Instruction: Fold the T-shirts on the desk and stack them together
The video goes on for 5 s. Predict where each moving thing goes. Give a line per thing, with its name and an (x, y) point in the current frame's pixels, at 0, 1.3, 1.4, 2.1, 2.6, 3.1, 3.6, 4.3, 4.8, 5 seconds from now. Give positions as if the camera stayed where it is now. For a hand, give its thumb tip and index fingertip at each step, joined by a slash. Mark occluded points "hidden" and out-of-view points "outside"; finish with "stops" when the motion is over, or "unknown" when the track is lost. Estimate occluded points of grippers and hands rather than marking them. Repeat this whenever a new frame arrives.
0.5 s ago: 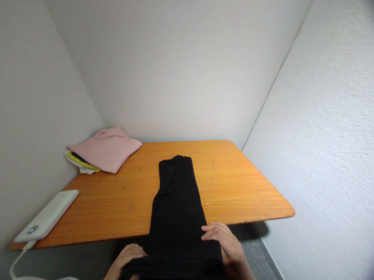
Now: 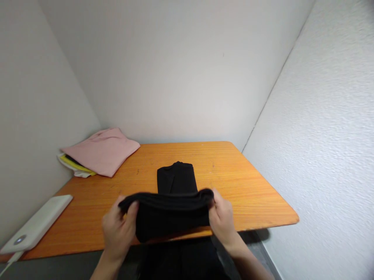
plain black T-shirt: (173, 204) (174, 176) (174, 176) (175, 178) (186, 194) (237, 211) (268, 212) (272, 215) stops
pink T-shirt: (103, 151) (103, 151) (103, 151) (103, 151) (103, 151) (103, 151) (103, 151) (104, 152) (117, 158) (138, 181)
left hand: (137, 198)/(137, 202) (173, 171)/(175, 160) (173, 171)/(174, 161) (172, 170)/(173, 161) (177, 174)/(176, 164) (184, 206)/(184, 191) (172, 219)/(170, 202) (128, 184)/(124, 181) (138, 179)/(138, 174) (144, 215)/(144, 221)
right hand: (208, 194)/(201, 200) (173, 169)/(176, 160) (173, 169)/(176, 160) (173, 168)/(176, 160) (179, 173)/(183, 162) (209, 194)/(210, 179) (237, 186)/(241, 177) (240, 190)/(239, 173) (247, 183)/(250, 168) (247, 181)/(250, 168)

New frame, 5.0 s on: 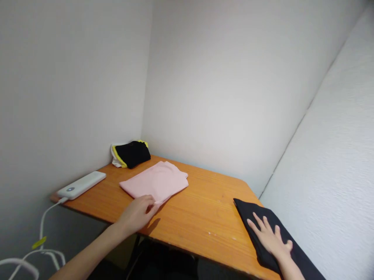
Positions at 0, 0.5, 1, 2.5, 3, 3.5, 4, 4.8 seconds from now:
pink T-shirt: (156, 181) (160, 194) (157, 205) (199, 251) (193, 217) (190, 201) (180, 210) (182, 210)
left hand: (159, 203)/(154, 212) (171, 215)/(167, 219) (174, 217)/(171, 222) (106, 223)/(107, 205) unknown
right hand: (258, 220)/(263, 209) (205, 212)/(205, 209) (182, 213)/(176, 219) outside unknown

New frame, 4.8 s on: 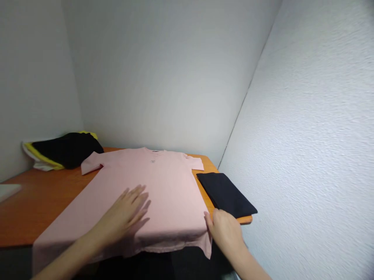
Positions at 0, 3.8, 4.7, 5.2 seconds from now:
pink T-shirt: (143, 198) (136, 207) (131, 203) (133, 200)
right hand: (208, 212)/(214, 221) (134, 168)/(140, 161) (135, 167)/(141, 160) (141, 159)/(146, 157)

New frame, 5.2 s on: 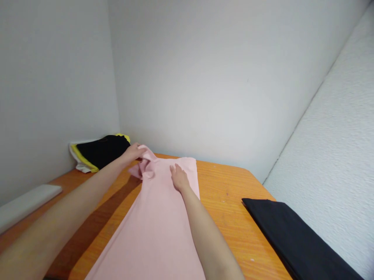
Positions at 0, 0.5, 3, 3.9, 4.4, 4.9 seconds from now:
pink T-shirt: (161, 219) (158, 227) (161, 241) (163, 244) outside (295, 243)
left hand: (147, 151)/(144, 150) (156, 186)/(162, 182) (56, 254)/(118, 214) unknown
right hand: (171, 168)/(176, 165) (181, 171)/(184, 161) (247, 254)/(212, 247) outside outside outside

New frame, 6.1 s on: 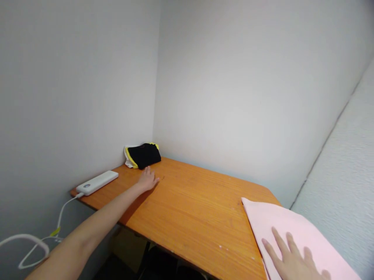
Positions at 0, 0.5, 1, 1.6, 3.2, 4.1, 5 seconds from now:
black T-shirt with WE11DONE heart print: (144, 155) (145, 153) (162, 167) (188, 213) (166, 260) (183, 208) (182, 208)
left hand: (161, 179)/(158, 174) (154, 169)/(150, 167) (167, 178)/(168, 177) (187, 247)/(194, 219) unknown

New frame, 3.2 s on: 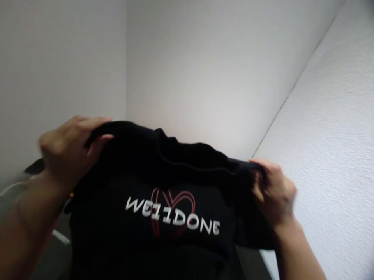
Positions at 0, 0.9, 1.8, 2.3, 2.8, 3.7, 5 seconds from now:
black T-shirt with WE11DONE heart print: (167, 214) (166, 183) (164, 184) (165, 179) (165, 179) (163, 186) (142, 188)
right hand: (252, 172)/(249, 162) (191, 168)/(194, 165) (185, 176)/(191, 167) (190, 175)/(196, 168) (193, 170)/(198, 166) (202, 166)/(203, 164) (147, 156)/(150, 153)

